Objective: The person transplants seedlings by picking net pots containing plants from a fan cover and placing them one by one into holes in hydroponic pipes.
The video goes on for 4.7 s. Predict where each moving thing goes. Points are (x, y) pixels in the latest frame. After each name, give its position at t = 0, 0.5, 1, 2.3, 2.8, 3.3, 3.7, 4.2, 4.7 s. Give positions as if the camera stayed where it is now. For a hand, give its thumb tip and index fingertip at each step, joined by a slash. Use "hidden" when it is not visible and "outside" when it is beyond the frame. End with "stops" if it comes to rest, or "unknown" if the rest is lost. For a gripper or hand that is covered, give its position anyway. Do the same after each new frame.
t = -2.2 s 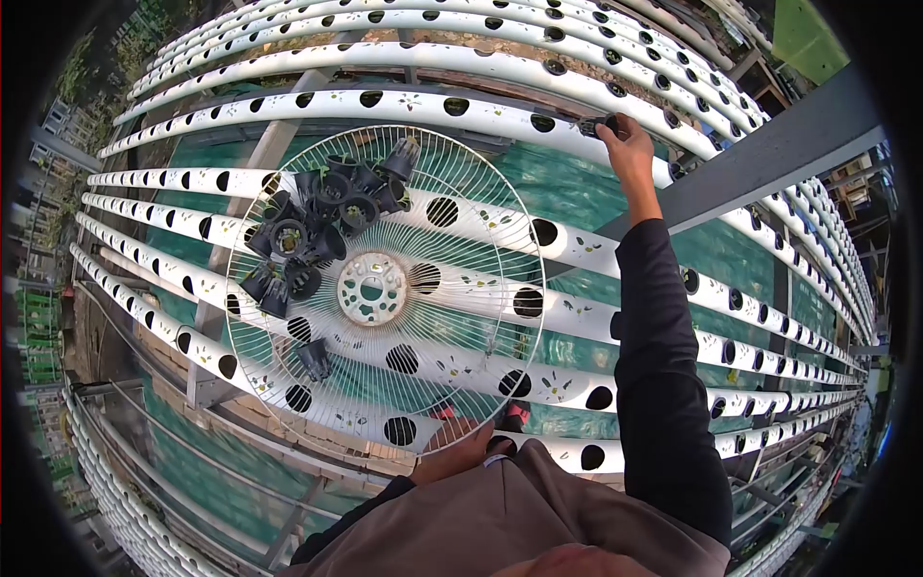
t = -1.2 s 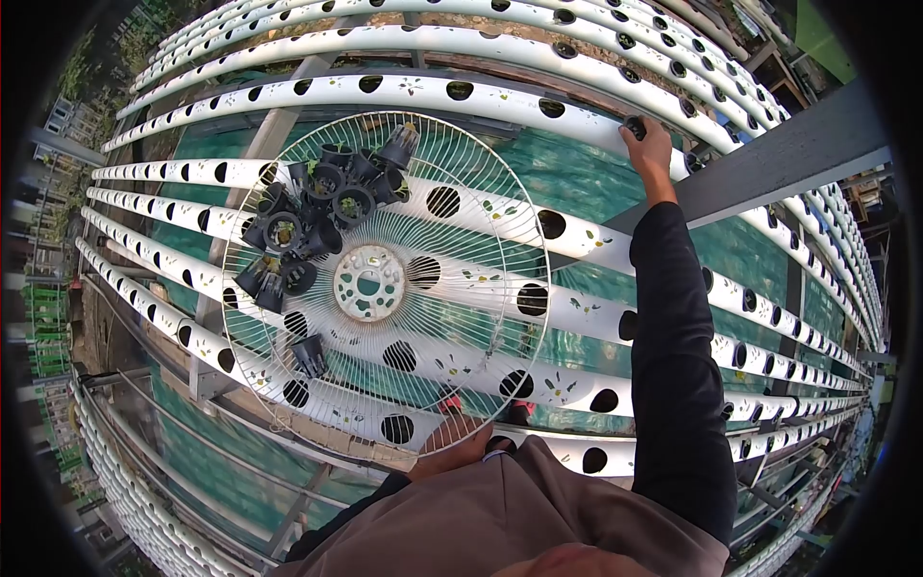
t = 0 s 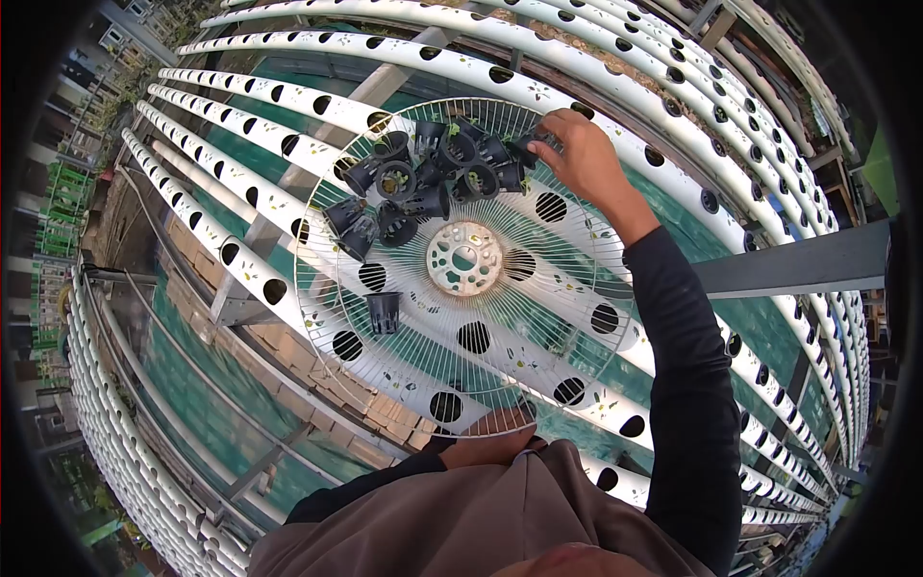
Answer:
black net pot with seedling: (528, 149) (550, 132) (664, 140) (654, 153) stops
black net pot with seedling: (509, 177) (509, 177) (509, 177) (512, 176) (570, 169) (657, 245) (640, 252) stops
left hand: (536, 434)/(521, 412) (541, 436)/(529, 414) (542, 454)/(536, 432) (538, 446)/(528, 428) (540, 445)/(523, 434) (540, 443)/(528, 430) (541, 442)/(529, 430) (537, 440)/(524, 429) (538, 444)/(520, 432)
right hand: (538, 145)/(544, 130) (568, 128)/(569, 127) (678, 142)/(677, 145) (524, 174)/(542, 174) (584, 178)/(589, 179) (667, 261)/(673, 257) (641, 276)/(645, 266) (656, 267)/(660, 253) (488, 233)/(498, 203)

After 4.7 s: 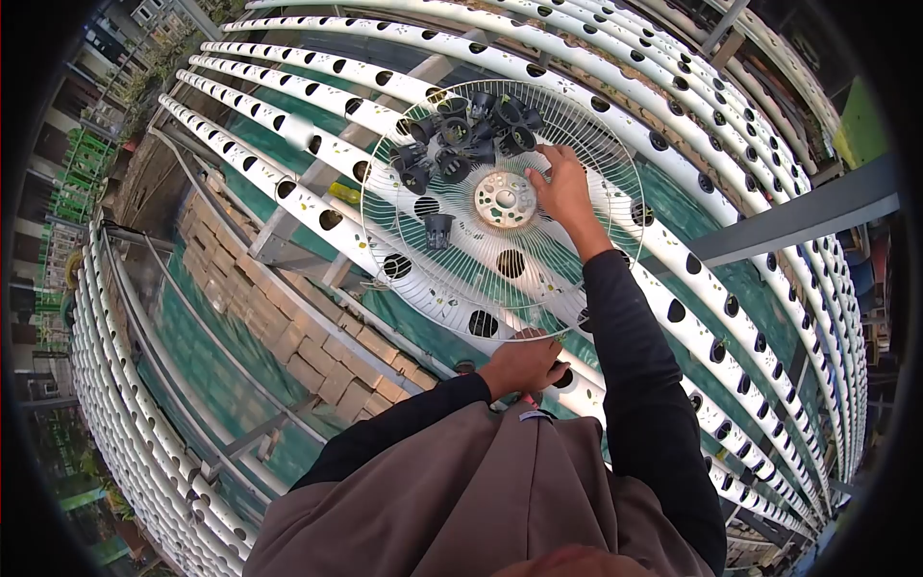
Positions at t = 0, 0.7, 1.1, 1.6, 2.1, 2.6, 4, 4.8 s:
black net pot with seedling: (516, 140) (615, 160) (710, 262) (695, 265) stops
black net pot with seedling: (529, 120) (529, 120) (529, 120) (529, 120) (529, 120) (537, 142) (681, 309) (677, 309)
right hand: (529, 172)/(538, 152) (619, 177)/(624, 174) (708, 269)/(713, 271) (688, 273)/(700, 270) (676, 222)/(688, 216) (538, 149)/(544, 145) (678, 323)/(682, 319) (522, 226)/(527, 213)

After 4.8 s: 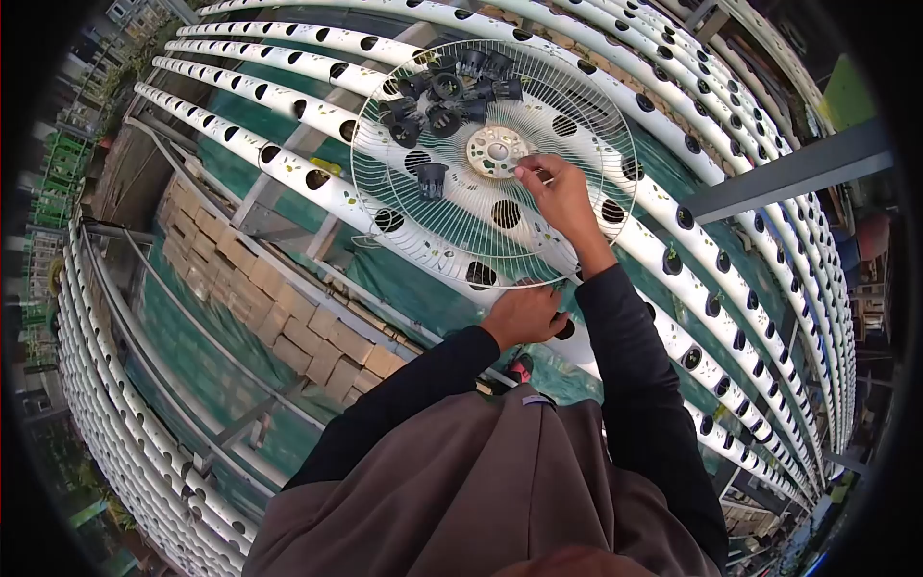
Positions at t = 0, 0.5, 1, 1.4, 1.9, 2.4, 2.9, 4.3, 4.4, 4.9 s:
round white wire fan cover: (496, 151) (490, 152) (500, 153) (503, 154) (503, 154) (503, 154) (498, 152) (382, 126) stops
black net pot with seedling: (475, 110) (479, 114) (676, 280) (647, 308) (639, 304) stops
black net pot with seedling: hidden hidden hidden hidden (442, 121) (442, 121) (442, 121) (442, 121) (347, 106) (387, 110)
left hand: (564, 316)/(549, 303) (561, 321)/(560, 300) (565, 314)/(548, 305) (566, 313)/(553, 302) (463, 366)/(459, 363) (393, 358)/(398, 355) (344, 221)/(354, 217) (271, 187)/(279, 188) (267, 191)/(274, 189) (264, 194)/(259, 174)
right hand: (519, 171)/(523, 160) (489, 118)/(489, 118) (686, 299)/(683, 293) (649, 333)/(657, 325) (645, 358)/(655, 348) (639, 368)/(643, 358) (553, 262)/(575, 259) (348, 98)/(358, 86) (345, 100)/(353, 89) (389, 112)/(396, 118)

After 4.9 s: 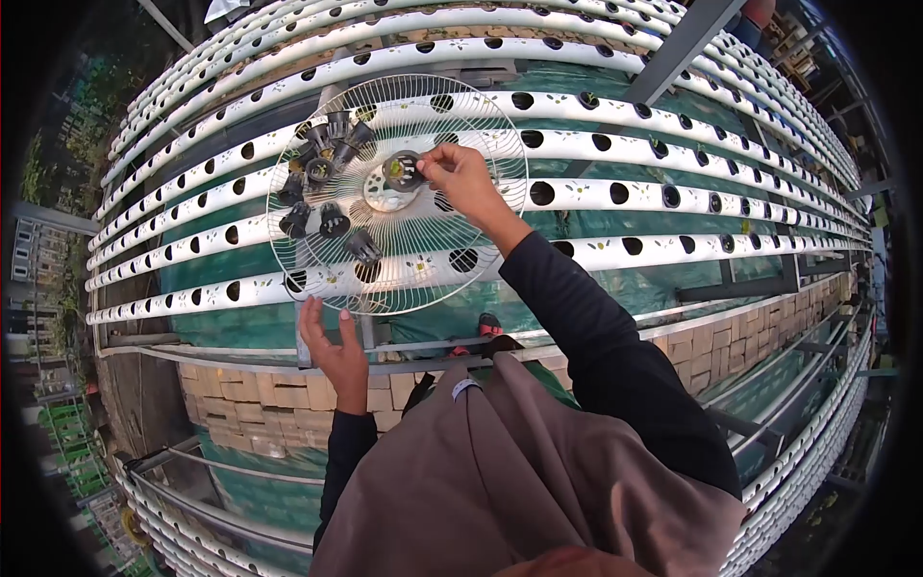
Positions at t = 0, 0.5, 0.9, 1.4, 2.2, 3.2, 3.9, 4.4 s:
black net pot with seedling: (404, 170) (687, 245) stops
black net pot with seedling: (333, 222) (333, 222) (333, 222) (333, 222) (333, 222) (333, 222) (336, 221) (496, 155)
left hand: (346, 313)/(324, 300) (463, 302)/(455, 277) (477, 294)/(468, 275) (477, 286)/(468, 271) (474, 283)/(464, 269) (340, 289)/(325, 276) (330, 289)/(315, 277) (350, 275)/(343, 267)
right hand: (421, 168)/(425, 170) (700, 251)/(698, 257) (700, 250)/(698, 254) (692, 252)/(700, 256) (684, 248)/(699, 240) (481, 178)/(487, 162) (336, 216)/(334, 211) (511, 149)/(510, 147)

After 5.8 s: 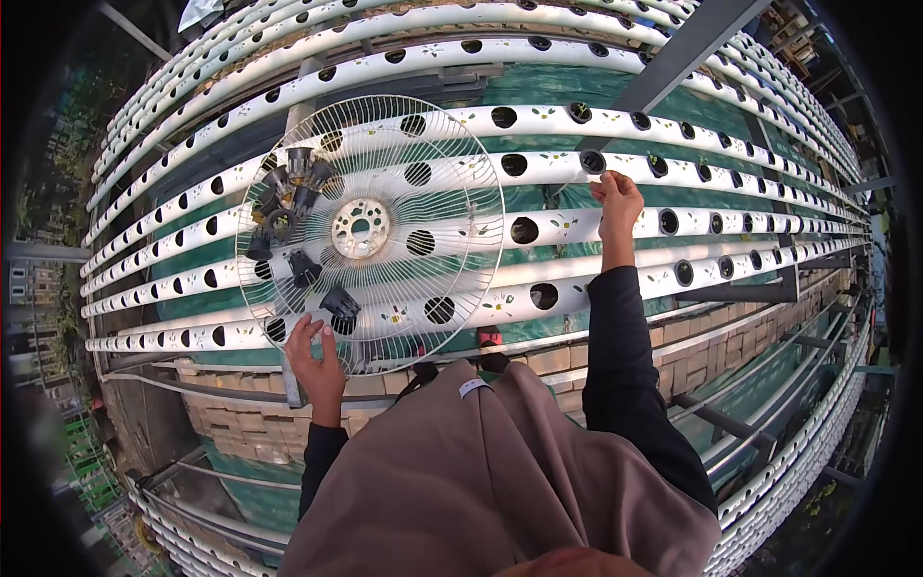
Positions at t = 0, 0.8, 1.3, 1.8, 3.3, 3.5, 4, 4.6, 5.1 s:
black net pot with seedling: (304, 268) (321, 258) (368, 213) (603, 231) (611, 223) stops
black net pot with seedling: (281, 228) (281, 228) (281, 228) (281, 228) (281, 228) (281, 228) (280, 246) (575, 268) (635, 277)
left hand: (327, 330)/(321, 324) (342, 346)/(330, 337) (346, 347)/(333, 337) (353, 340)/(343, 333) (366, 348)/(354, 339) (368, 351)/(357, 343) (367, 357)/(355, 348) (363, 353)/(355, 343) (370, 342)/(362, 334)
right hand: (604, 171)/(603, 172) (304, 279)/(300, 272) (358, 221)/(359, 221) (621, 237)/(620, 242) (445, 250)/(451, 241) (334, 283)/(332, 266) (284, 266)/(288, 253) (585, 281)/(583, 280) (632, 288)/(638, 285)

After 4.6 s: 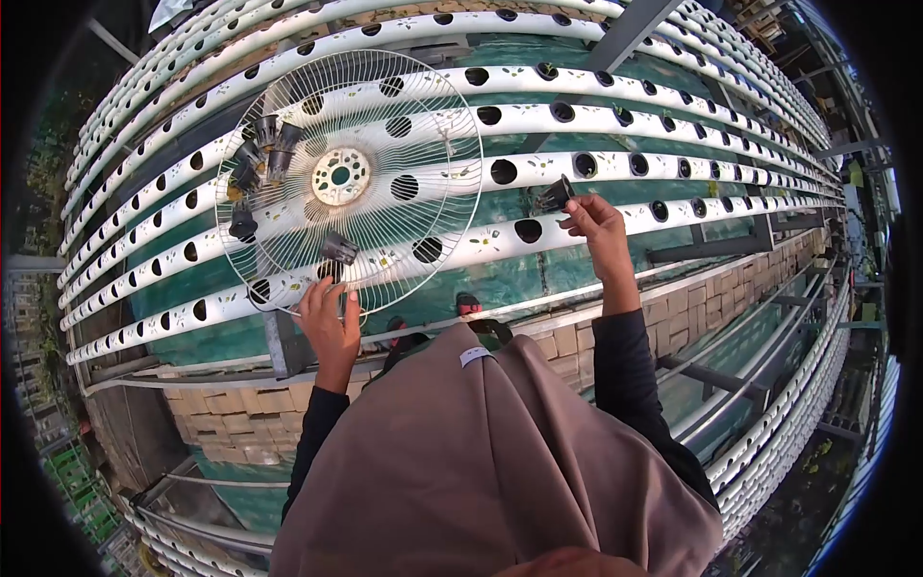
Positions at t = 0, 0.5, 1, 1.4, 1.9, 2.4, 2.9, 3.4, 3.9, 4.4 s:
black net pot with seedling: (557, 195) (614, 210) (601, 216) (602, 217) (599, 216) (599, 216) (599, 216) (599, 216) hidden hidden
black net pot with seedling: (287, 137) (287, 137) (287, 137) (287, 137) (287, 137) (287, 137) (287, 140) (334, 79) (446, 10) (447, 13)
left hand: (352, 298)/(344, 290) (360, 283)/(351, 278) (362, 282)/(351, 278) (361, 287)/(350, 282) (349, 296)/(336, 287) (343, 306)/(330, 293) (342, 302)/(330, 290) (338, 298)/(329, 288) (327, 287)/(324, 283) (329, 287)/(326, 282)
right hand: (569, 202)/(566, 205) (612, 218)/(617, 217) (604, 225)/(613, 213) (598, 221)/(607, 211) (457, 171)/(464, 164) (285, 172)/(290, 153) (281, 161)/(291, 156) (347, 78)/(354, 78) (448, 14)/(455, 13) (447, 18)/(454, 15)

